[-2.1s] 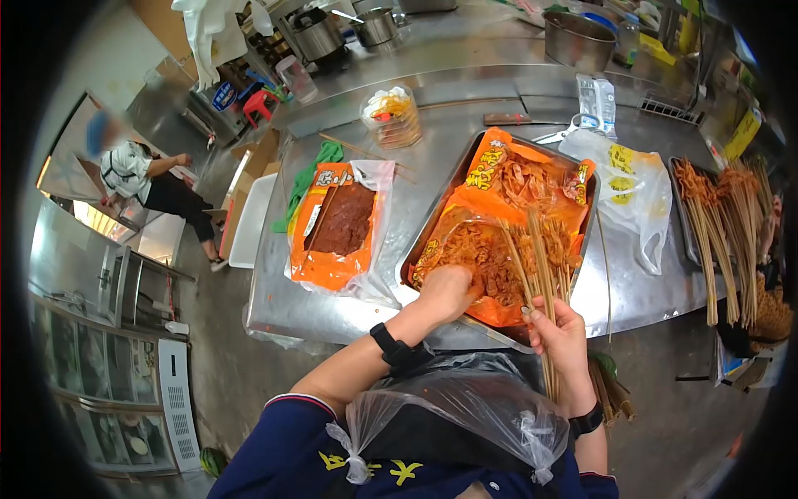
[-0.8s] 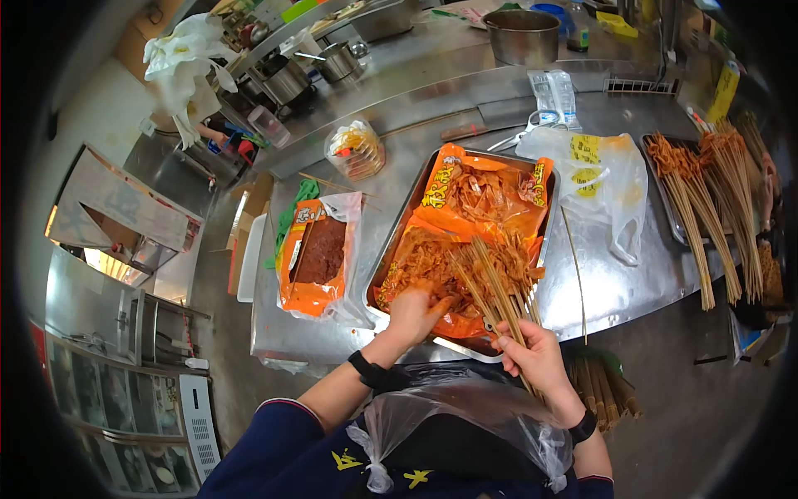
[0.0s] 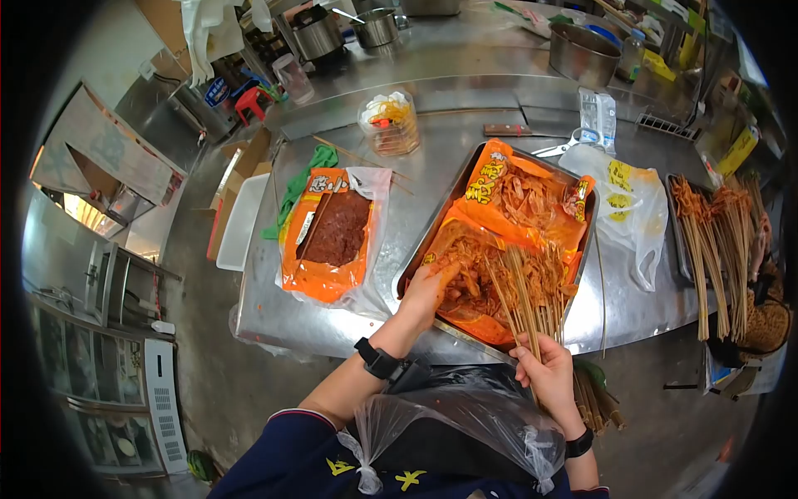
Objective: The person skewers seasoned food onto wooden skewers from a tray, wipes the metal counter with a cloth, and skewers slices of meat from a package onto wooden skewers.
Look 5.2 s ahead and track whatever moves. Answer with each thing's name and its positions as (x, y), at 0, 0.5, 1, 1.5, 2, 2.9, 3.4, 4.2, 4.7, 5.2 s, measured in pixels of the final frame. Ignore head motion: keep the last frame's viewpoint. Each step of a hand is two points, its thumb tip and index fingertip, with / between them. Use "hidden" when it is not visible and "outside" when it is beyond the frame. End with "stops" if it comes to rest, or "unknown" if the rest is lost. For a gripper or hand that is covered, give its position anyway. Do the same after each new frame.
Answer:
strip of seasoned food: (451, 263) (464, 262) (459, 254) (463, 257) (458, 254) (472, 266) (475, 276) (504, 300) hidden hidden
left hand: (458, 262)/(465, 264) (466, 256)/(473, 248) (457, 248)/(461, 236) (467, 251)/(472, 241) (462, 249)/(469, 239) (469, 256)/(469, 248) (470, 265)/(473, 265) (498, 299)/(505, 289) (491, 276)/(492, 269) (508, 268)/(503, 266)

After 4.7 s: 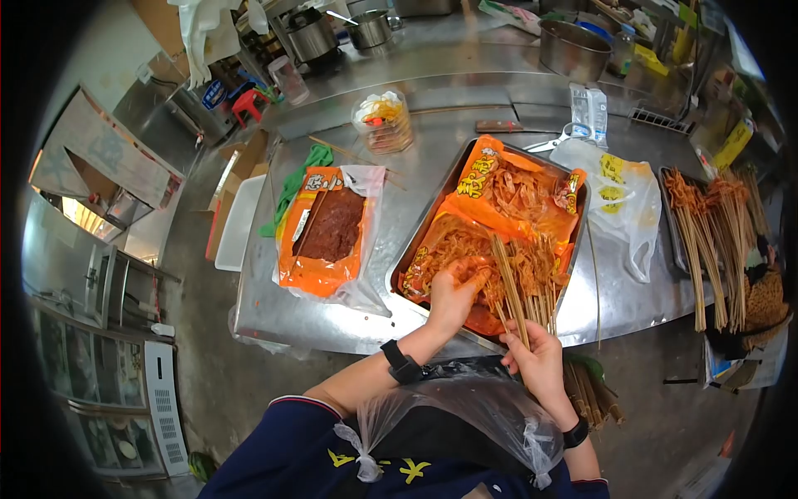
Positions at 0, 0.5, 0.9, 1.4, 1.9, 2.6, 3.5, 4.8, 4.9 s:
strip of seasoned food: hidden hidden (476, 269) (471, 269) (440, 267) (447, 265) (449, 245) (465, 253) (462, 250)
left hand: (481, 267)/(483, 260) (498, 259)/(494, 257) (481, 259)/(487, 265) (480, 265)/(483, 267) (445, 262)/(439, 259) (457, 268)/(453, 263) (453, 239)/(456, 232) (464, 243)/(466, 234) (459, 239)/(465, 235)

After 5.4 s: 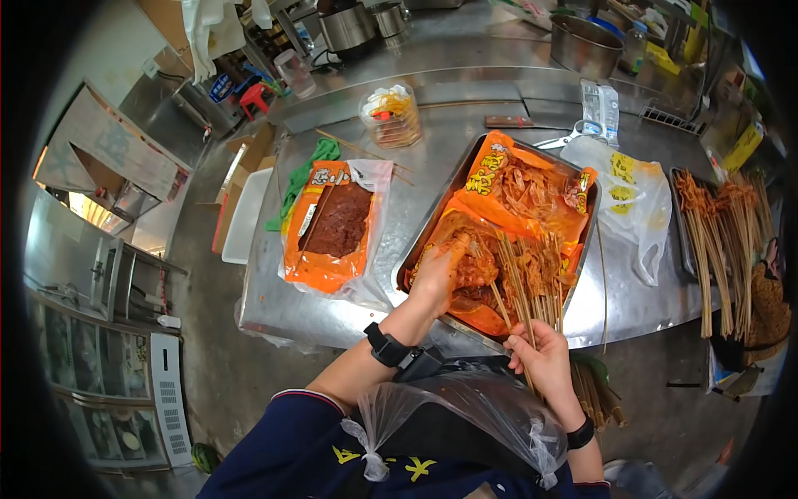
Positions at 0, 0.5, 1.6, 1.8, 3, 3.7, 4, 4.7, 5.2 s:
strip of seasoned food: (475, 257) (486, 276) hidden hidden hidden hidden hidden hidden hidden
strip of seasoned food: hidden hidden hidden (477, 255) (467, 277) (458, 244) (459, 240) (460, 238) (469, 252)
left hand: (470, 239)/(477, 237) (487, 268)/(492, 260) (499, 255)/(496, 249) (484, 247)/(486, 249) (473, 281)/(457, 274) (459, 237)/(464, 237) (462, 234)/(466, 233) (459, 231)/(466, 227) (474, 247)/(477, 243)

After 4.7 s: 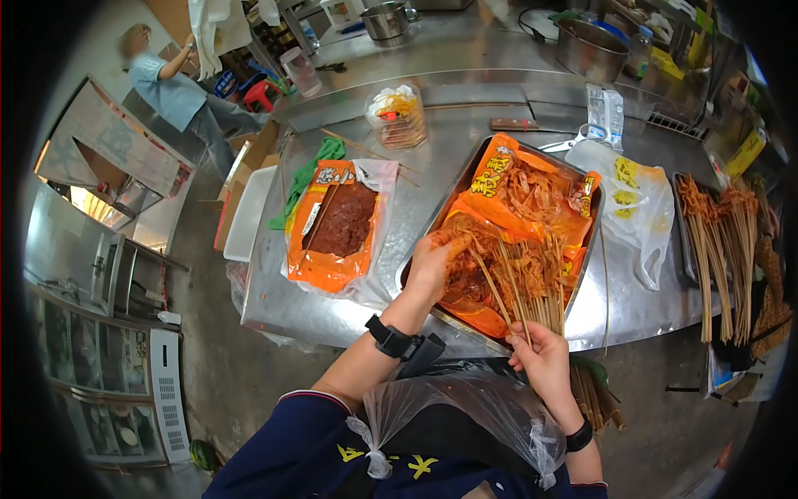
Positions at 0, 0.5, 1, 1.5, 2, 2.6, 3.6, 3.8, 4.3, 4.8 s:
strip of seasoned food: (465, 240) (474, 254) (476, 266) (479, 258) (502, 284) hidden hidden hidden hidden hidden
strip of seasoned food: hidden hidden hidden hidden hidden hidden hidden (454, 262) (463, 238) (464, 228)
left hand: (465, 233)/(472, 229) (479, 249)/(481, 245) (470, 248)/(477, 240) (479, 248)/(481, 241) (502, 281)/(506, 275) (501, 264)/(496, 254) (462, 277)/(449, 270) (457, 268)/(453, 258) (471, 233)/(470, 230) (466, 222)/(467, 216)
right hand: (513, 334)/(512, 325) (513, 335)/(512, 326) (515, 335)/(514, 326) (515, 335)/(513, 325) (521, 332)/(519, 324) (532, 337)/(531, 327) (520, 336)/(521, 316) (520, 335)/(523, 314) (516, 337)/(516, 320) (514, 340)/(512, 323)

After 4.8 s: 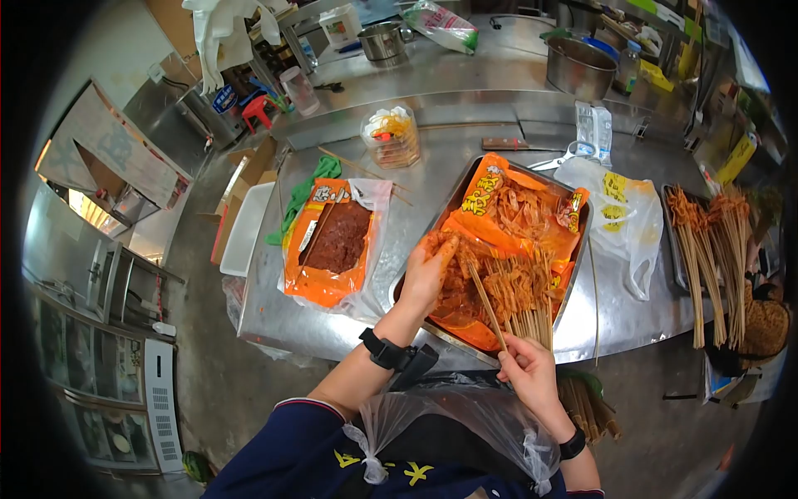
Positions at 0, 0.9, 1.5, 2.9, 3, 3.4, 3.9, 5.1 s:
strip of seasoned food: (454, 245) (456, 259) (460, 263) (466, 263) (465, 266) (469, 267) (472, 274) hidden
left hand: (455, 239)/(457, 234) (460, 260)/(464, 245) (460, 254)/(465, 249) (463, 253)/(465, 246) (460, 251)/(463, 246) (463, 257)/(468, 253) (467, 264)/(471, 254) (461, 261)/(462, 250)
right hand: (503, 351)/(501, 335) (506, 352)/(506, 348) (502, 353)/(501, 348) (507, 347)/(501, 333) (507, 348)/(502, 332) (507, 346)/(504, 331) (507, 348)/(503, 331) (520, 348)/(510, 337)

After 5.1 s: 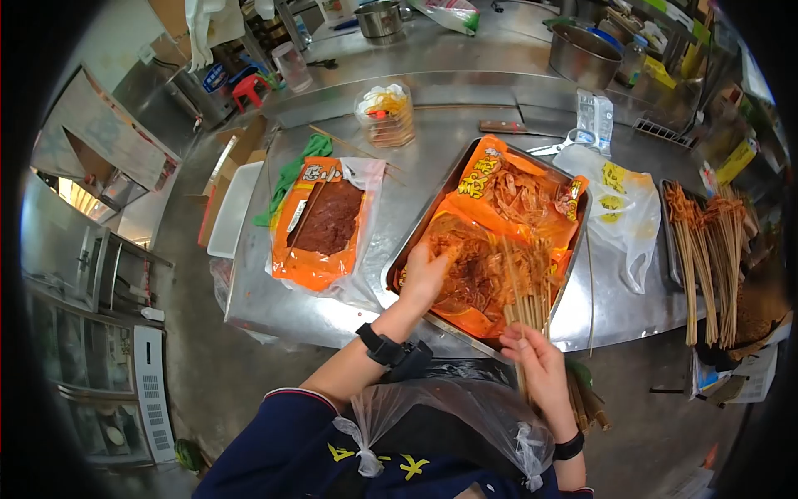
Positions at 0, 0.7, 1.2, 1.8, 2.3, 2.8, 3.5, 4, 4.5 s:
bundle of wooden skewers: (525, 312) (527, 318) (527, 321) (527, 321) (549, 312) (605, 244) (559, 168) (636, 223) (592, 274)
single wooden skewer: hidden hidden (615, 279) (583, 291) (583, 291) (583, 291) (583, 291) (583, 291) hidden
left hand: (459, 246)/(459, 234) (507, 280)/(493, 262) (485, 280)/(474, 268) (471, 285)/(467, 275) (443, 264)/(447, 250) (446, 269)/(444, 255) (434, 267)/(434, 256) (436, 268)/(436, 259) (441, 268)/(443, 260)
right hand: (518, 338)/(508, 326) (530, 352)/(521, 346) (612, 323)/(610, 313) (570, 327)/(588, 300) (568, 376)/(579, 351) (684, 287)/(684, 263) (601, 89)/(602, 96) (720, 248)/(721, 233) (603, 358)/(601, 364)

